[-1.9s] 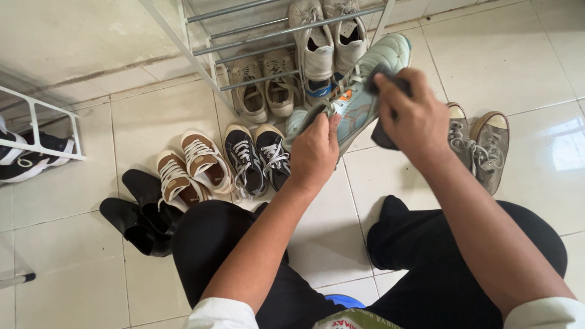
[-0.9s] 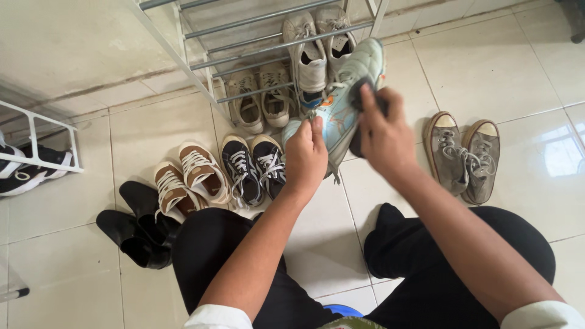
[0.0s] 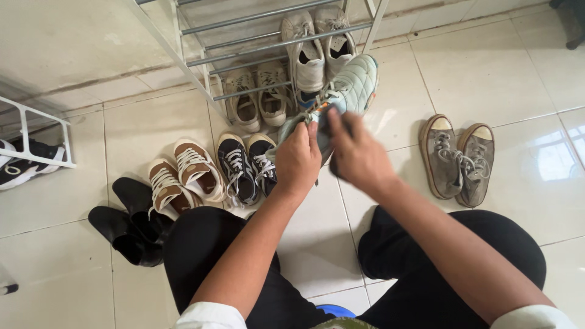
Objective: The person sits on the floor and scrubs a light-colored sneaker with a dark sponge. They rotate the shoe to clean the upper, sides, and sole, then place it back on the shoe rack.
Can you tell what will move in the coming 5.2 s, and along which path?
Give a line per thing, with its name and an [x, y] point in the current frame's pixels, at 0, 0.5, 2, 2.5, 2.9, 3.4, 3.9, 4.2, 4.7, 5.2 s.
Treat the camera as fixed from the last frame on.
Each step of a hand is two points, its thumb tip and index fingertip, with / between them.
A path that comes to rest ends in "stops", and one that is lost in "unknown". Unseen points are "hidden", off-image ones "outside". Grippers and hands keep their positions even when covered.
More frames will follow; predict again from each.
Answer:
light blue sneaker: [344, 97] [339, 105] [343, 91] [346, 98] [345, 103] [340, 92] [342, 105] [328, 92] [350, 123] [347, 138]
dark gray and yellow cleaning cloth: [333, 137] [375, 100] [355, 112] [328, 136] [373, 106] [329, 142] [368, 110] [332, 148] [401, 116] [393, 133]
left hand: [315, 124]/[310, 138] [316, 128]/[312, 138] [304, 118]/[302, 130] [313, 122]/[310, 133] [321, 126]/[317, 133] [311, 117]/[310, 128] [317, 118]/[314, 138] [299, 111]/[302, 128] [329, 127]/[318, 131] [326, 139]/[311, 148]
right hand: [336, 143]/[333, 110] [374, 103]/[373, 70] [356, 122]/[333, 105] [331, 151]/[321, 120] [370, 109]/[357, 83] [327, 156]/[317, 125] [367, 115]/[359, 85] [337, 160]/[314, 133] [403, 91]/[432, 64] [376, 112]/[407, 85]

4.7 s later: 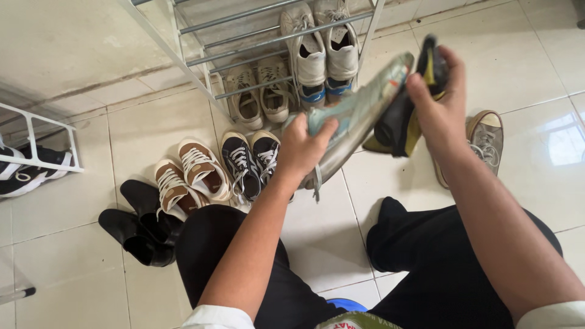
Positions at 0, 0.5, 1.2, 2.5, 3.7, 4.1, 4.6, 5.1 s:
light blue sneaker: [355, 117] [352, 133] [368, 116] [348, 101] [344, 112] [349, 106] [348, 102] [357, 108]
dark gray and yellow cleaning cloth: [408, 108] [400, 126] [423, 110] [386, 98] [384, 100] [391, 103] [370, 125] [405, 107]
left hand: [334, 122]/[323, 127] [331, 134]/[316, 144] [307, 110]/[302, 101] [332, 148]/[304, 100] [338, 152]/[310, 102] [340, 151]/[310, 100] [336, 149]/[307, 100] [335, 153]/[311, 106]
right hand: [409, 82]/[439, 53] [382, 105]/[413, 75] [416, 82]/[448, 58] [385, 110]/[379, 85] [381, 97]/[390, 94] [393, 97]/[384, 76] [371, 124]/[365, 101] [418, 83]/[413, 62]

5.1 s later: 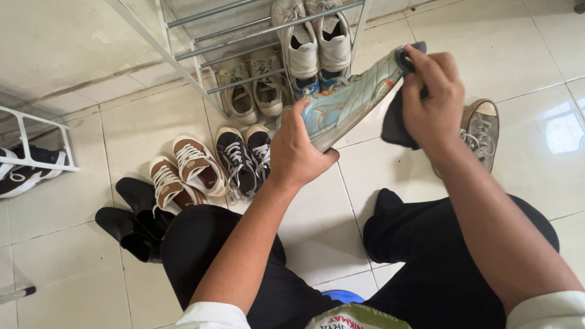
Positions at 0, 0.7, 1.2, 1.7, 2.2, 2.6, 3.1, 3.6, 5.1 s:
light blue sneaker: [353, 101] [351, 102] [342, 102] [335, 96] [344, 102] [348, 90] [350, 105] [341, 98] [346, 95]
dark gray and yellow cleaning cloth: [402, 99] [401, 99] [382, 99] [349, 129] [385, 99] [353, 130] [373, 122] [365, 110] [355, 128]
left hand: [332, 147]/[306, 99] [334, 147]/[304, 99] [329, 146]/[298, 98] [329, 143]/[298, 96] [340, 142]/[310, 95] [347, 138]/[306, 94] [351, 145]/[316, 98] [343, 139]/[308, 90] [343, 141]/[310, 93]
right hand: [415, 74]/[409, 52] [408, 78]/[401, 53] [383, 96]/[371, 67] [348, 134]/[336, 108] [385, 100]/[374, 69] [358, 134]/[336, 110] [375, 115]/[364, 87] [372, 114]/[350, 89] [357, 138]/[335, 115]

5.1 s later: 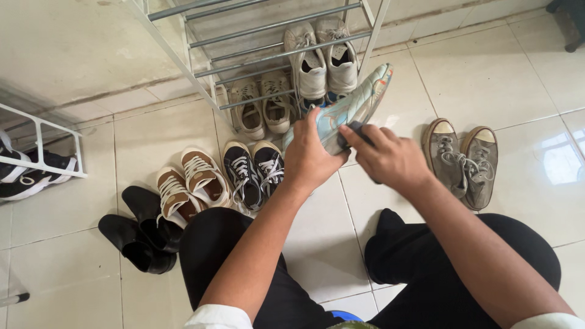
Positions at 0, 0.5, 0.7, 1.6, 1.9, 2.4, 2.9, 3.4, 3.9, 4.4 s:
light blue sneaker: [351, 110] [357, 124] [351, 119] [353, 118] [355, 117] [365, 121] [369, 123] [357, 123] stops
dark gray and yellow cleaning cloth: [358, 141] [410, 126] [386, 136] [375, 144] [399, 134] [408, 123] [420, 119] [393, 133] [386, 139] [395, 135]
left hand: [347, 153]/[317, 107] [350, 160]/[329, 111] [344, 156]/[322, 108] [336, 157]/[317, 109] [339, 157]/[319, 110] [348, 163]/[328, 117] [349, 162]/[335, 119] [344, 160]/[329, 118] stops
right hand: [360, 150]/[340, 128] [412, 108]/[400, 84] [384, 127]/[373, 104] [374, 147]/[362, 121] [400, 125]/[406, 99] [423, 102]/[426, 98] [435, 90]/[434, 73] [399, 115]/[400, 105] [390, 125]/[388, 112] [405, 115]/[404, 101]

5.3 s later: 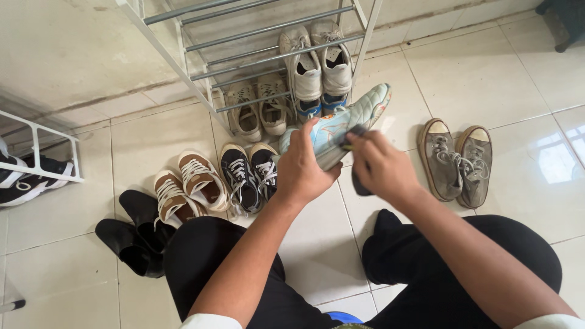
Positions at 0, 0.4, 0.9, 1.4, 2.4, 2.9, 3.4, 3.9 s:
light blue sneaker: [342, 128] [346, 151] [345, 163] [354, 161] [349, 125] [347, 113] [350, 117] [349, 111]
dark gray and yellow cleaning cloth: [358, 157] [380, 140] [363, 170] [390, 165] [366, 148] [352, 155] [372, 137] [348, 146]
left hand: [340, 164]/[315, 117] [341, 175]/[333, 132] [341, 182]/[343, 142] [324, 196]/[328, 145] [344, 173]/[320, 133] [344, 163]/[313, 128] [349, 166]/[320, 129] [345, 159]/[316, 127]
right hand: [354, 154]/[352, 141] [375, 132]/[376, 109] [356, 186]/[353, 143] [380, 178]/[370, 144] [367, 150]/[356, 127] [357, 164]/[346, 138] [380, 135]/[371, 109] [347, 162]/[337, 146]

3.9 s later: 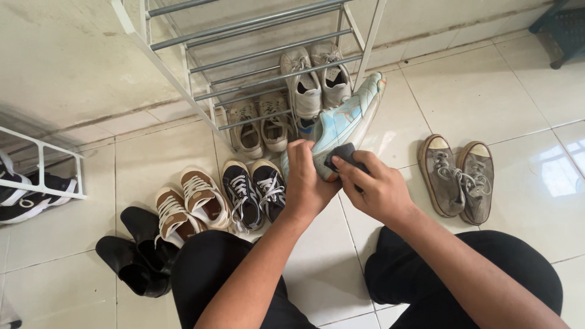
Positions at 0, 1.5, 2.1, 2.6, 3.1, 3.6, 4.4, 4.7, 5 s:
light blue sneaker: [346, 126] [350, 127] [355, 132] [352, 127] [362, 139] [355, 131] [347, 126] [355, 131] [350, 130]
dark gray and yellow cleaning cloth: [346, 161] [363, 170] [381, 147] [353, 173] [387, 154] [360, 173] [344, 185] [377, 161] [365, 175]
left hand: [343, 173]/[314, 143] [347, 178]/[317, 145] [349, 183]/[320, 146] [345, 180]/[315, 146] [354, 187]/[332, 150] [349, 181]/[323, 146] [345, 175]/[315, 141] [354, 181]/[324, 146] [350, 177]/[319, 144]
right hand: [345, 176]/[335, 160] [368, 150]/[364, 136] [385, 133]/[383, 122] [353, 172]/[348, 160] [391, 133]/[391, 126] [362, 168]/[360, 158] [349, 181]/[345, 172] [387, 137]/[388, 132] [370, 152]/[371, 143]

